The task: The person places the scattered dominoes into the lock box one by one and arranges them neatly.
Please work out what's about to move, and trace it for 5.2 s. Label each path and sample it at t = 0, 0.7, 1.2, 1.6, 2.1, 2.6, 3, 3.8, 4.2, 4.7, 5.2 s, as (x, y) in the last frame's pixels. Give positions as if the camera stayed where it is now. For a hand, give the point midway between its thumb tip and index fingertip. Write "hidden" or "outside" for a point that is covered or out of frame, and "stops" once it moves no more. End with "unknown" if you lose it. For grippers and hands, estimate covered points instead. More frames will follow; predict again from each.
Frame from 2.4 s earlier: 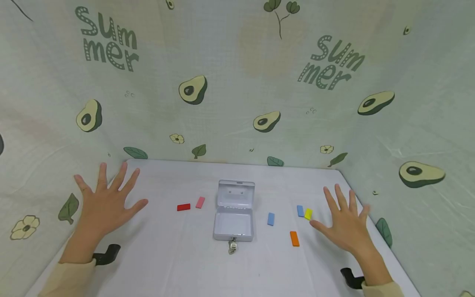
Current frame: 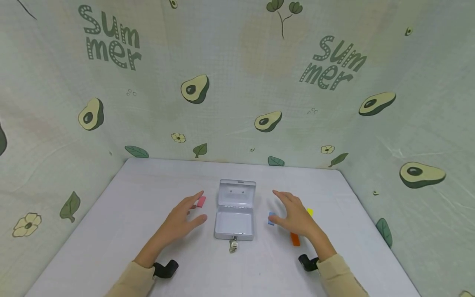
light blue domino: (271, 219) (271, 219) (271, 219) (271, 219) (271, 219) (271, 219) (272, 218) (271, 218) (267, 215) (257, 212) (244, 213)
left hand: (204, 207) (214, 214) (219, 217) (219, 218) stops
right hand: (273, 206) (273, 209) (272, 212) (271, 215) (271, 218) (272, 221) (273, 222) (272, 223) (269, 219) (258, 216) (245, 217)

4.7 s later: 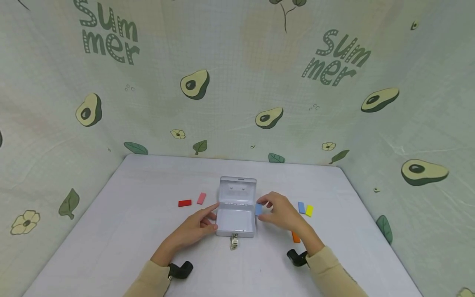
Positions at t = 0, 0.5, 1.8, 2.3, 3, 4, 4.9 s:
light blue domino: (258, 210) (245, 210) (228, 215) (223, 218) stops
right hand: (259, 214) (245, 214) (228, 219) (222, 222) stops

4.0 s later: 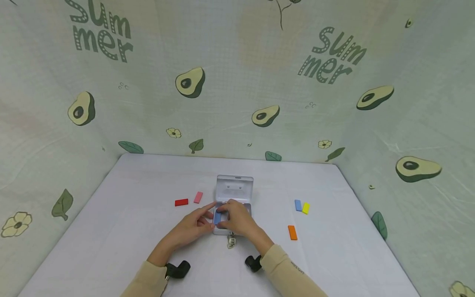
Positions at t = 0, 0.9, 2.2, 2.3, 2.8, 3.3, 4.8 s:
right hand: (217, 222) (217, 222) (245, 217) (251, 217) (280, 220) (290, 226) (294, 235)

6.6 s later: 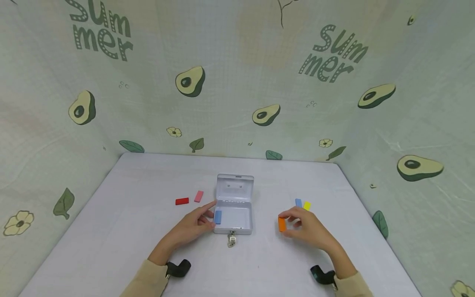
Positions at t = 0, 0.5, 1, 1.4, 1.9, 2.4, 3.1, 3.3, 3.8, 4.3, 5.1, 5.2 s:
orange domino: (282, 224) (274, 220) (265, 213) (257, 211) (246, 209) (237, 210) (230, 212) (228, 212) (226, 215) stops
right hand: (283, 229) (274, 224) (266, 218) (257, 215) (246, 213) (236, 214) (229, 216) (228, 217) (226, 218) stops

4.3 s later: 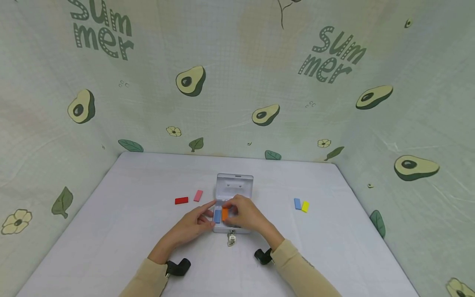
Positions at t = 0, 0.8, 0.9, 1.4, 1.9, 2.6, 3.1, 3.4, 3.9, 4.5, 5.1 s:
right hand: (224, 217) (223, 219) (223, 220) (222, 220) (222, 220) (222, 220) (225, 218) (230, 216) (246, 211) (277, 203) (294, 202)

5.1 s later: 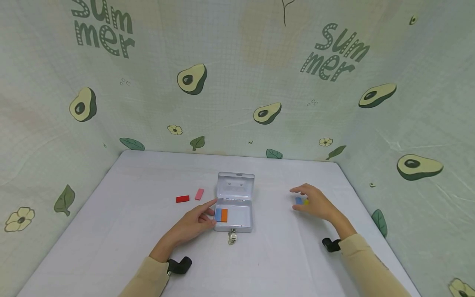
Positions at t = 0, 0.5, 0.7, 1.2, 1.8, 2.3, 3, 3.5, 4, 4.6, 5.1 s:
light blue domino: (298, 201) (298, 201) (299, 202) (299, 202) (299, 202) (297, 202) (291, 201) (281, 200) (270, 202) (259, 203) (250, 206)
right hand: (295, 201) (299, 204) (300, 205) (301, 206) (301, 206) (299, 205) (293, 203) (283, 204) (271, 206) (259, 208) (250, 209)

